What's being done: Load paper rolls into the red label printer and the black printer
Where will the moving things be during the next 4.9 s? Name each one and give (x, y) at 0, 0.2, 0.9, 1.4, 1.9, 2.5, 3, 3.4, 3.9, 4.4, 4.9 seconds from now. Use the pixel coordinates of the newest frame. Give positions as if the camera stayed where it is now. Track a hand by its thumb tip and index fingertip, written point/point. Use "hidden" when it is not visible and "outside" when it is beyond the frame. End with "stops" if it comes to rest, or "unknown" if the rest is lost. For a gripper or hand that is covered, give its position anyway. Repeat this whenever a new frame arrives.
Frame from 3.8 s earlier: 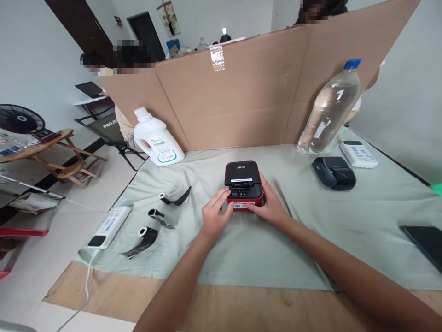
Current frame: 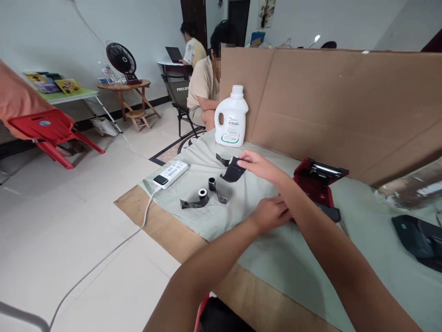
red and black label printer: (318, 192) (316, 208) (309, 199) (310, 201) (310, 202) (312, 200) (311, 202) (307, 202) stops
wide paper roll with black tail: (235, 167) (299, 172) (315, 198) (322, 203) (325, 203) (325, 203) hidden hidden hidden hidden hidden
small white paper roll with black tail: (227, 162) (227, 162) (227, 162) (227, 162) (227, 162) (227, 162) (227, 162) (227, 162) (227, 162) (248, 166) (238, 207)
left hand: (293, 211)/(296, 205) (294, 210)/(300, 201) (297, 219)/(312, 215) (299, 218)/(312, 214) (310, 223)/(323, 221) (319, 225)/(330, 225) (317, 223)/(329, 216) (307, 209)/(302, 188) (298, 204)/(299, 187) (239, 165)/(242, 163) (239, 203)/(233, 201)
right hand: (236, 163)/(239, 163) (305, 156)/(292, 162) (315, 190)/(306, 188) (315, 192)/(315, 199) (342, 181)/(332, 182) (339, 189)/(334, 192) (331, 200)/(322, 197) (328, 200)/(330, 182) (332, 198)/(321, 192) (346, 193)/(337, 194) (340, 192)/(334, 195)

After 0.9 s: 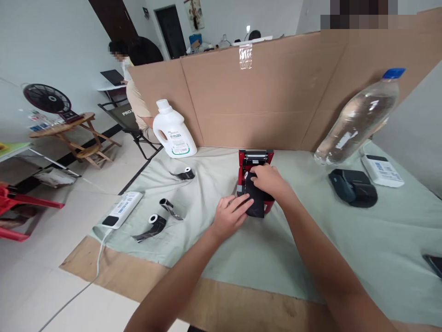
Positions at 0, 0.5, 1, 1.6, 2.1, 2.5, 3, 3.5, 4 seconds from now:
small white paper roll with black tail: (189, 172) (189, 172) (189, 172) (189, 172) (189, 172) (189, 172) (189, 172) (190, 175) (176, 223)
left hand: (243, 210)/(253, 201) (244, 208)/(253, 200) (250, 210)/(259, 205) (255, 210)/(264, 206) (252, 209)/(259, 199) (247, 197)/(240, 179) (240, 196)/(238, 179) (187, 176)/(192, 171) (182, 218)/(180, 217)
right hand: (255, 176)/(251, 176) (252, 178)/(254, 185) (268, 161)/(263, 164) (267, 170)/(264, 174) (266, 181)/(260, 180) (266, 181)/(268, 163) (267, 179)/(264, 175) (280, 169)/(278, 171) (277, 170)/(275, 173)

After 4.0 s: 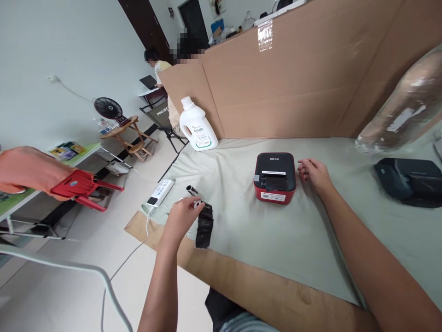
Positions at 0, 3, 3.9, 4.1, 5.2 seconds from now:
red and black label printer: (275, 178) (260, 171) (197, 160) stops
small black printer: (410, 181) (410, 181) (410, 181) (410, 181) (349, 183)
left hand: (203, 202)/(202, 201) (244, 173)/(247, 167) (187, 161)/(189, 163) (187, 159)/(189, 162) (255, 242)/(259, 221)
right hand: (300, 160)/(299, 163) (267, 188)/(273, 169) (204, 171)/(206, 155) (203, 170)/(205, 155) unknown

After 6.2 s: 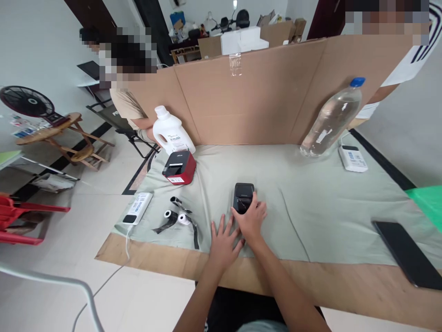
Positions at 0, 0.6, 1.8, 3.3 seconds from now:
left hand: (243, 239)/(244, 224) (240, 239)/(243, 223) (224, 205)/(235, 193) (227, 199)/(235, 189)
right hand: (237, 205)/(255, 192) (235, 206)/(256, 192) (261, 195)/(264, 188) (253, 178)/(249, 177)

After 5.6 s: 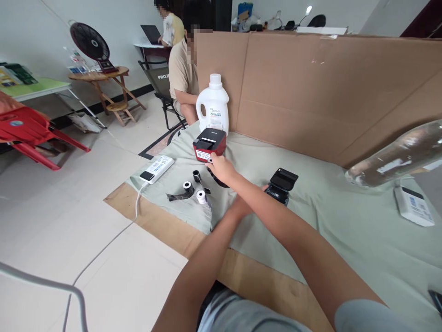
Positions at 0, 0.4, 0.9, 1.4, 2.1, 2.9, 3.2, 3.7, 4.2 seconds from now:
small black printer: (279, 190) (277, 198) (277, 198) (277, 198) (277, 198) (278, 198) (278, 199) stops
small white paper roll with black tail: (201, 197) (201, 197) (204, 195) (257, 186) (266, 189) (278, 189) (276, 190) (280, 194) (280, 194)
right hand: (206, 163)/(211, 160) (202, 167)/(206, 164) (204, 197)/(205, 194) (262, 190)/(255, 183) (272, 192)/(263, 180) (285, 188)/(277, 187) (280, 192)/(273, 189) (291, 179)/(290, 174) (290, 182)/(287, 177)

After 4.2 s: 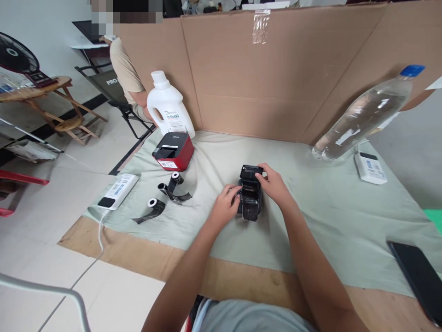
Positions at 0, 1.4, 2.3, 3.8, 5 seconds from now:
small black printer: (250, 196) (244, 200) (353, 185) (337, 181) (338, 182)
left hand: (238, 195)/(244, 188) (230, 197)/(236, 187) (238, 208)/(239, 194) (238, 208)/(240, 194) (163, 145)/(164, 139)
right hand: (258, 174)/(255, 169) (234, 193)/(246, 181) (341, 180)/(355, 171) (331, 175)/(341, 165) (178, 163)/(186, 145)

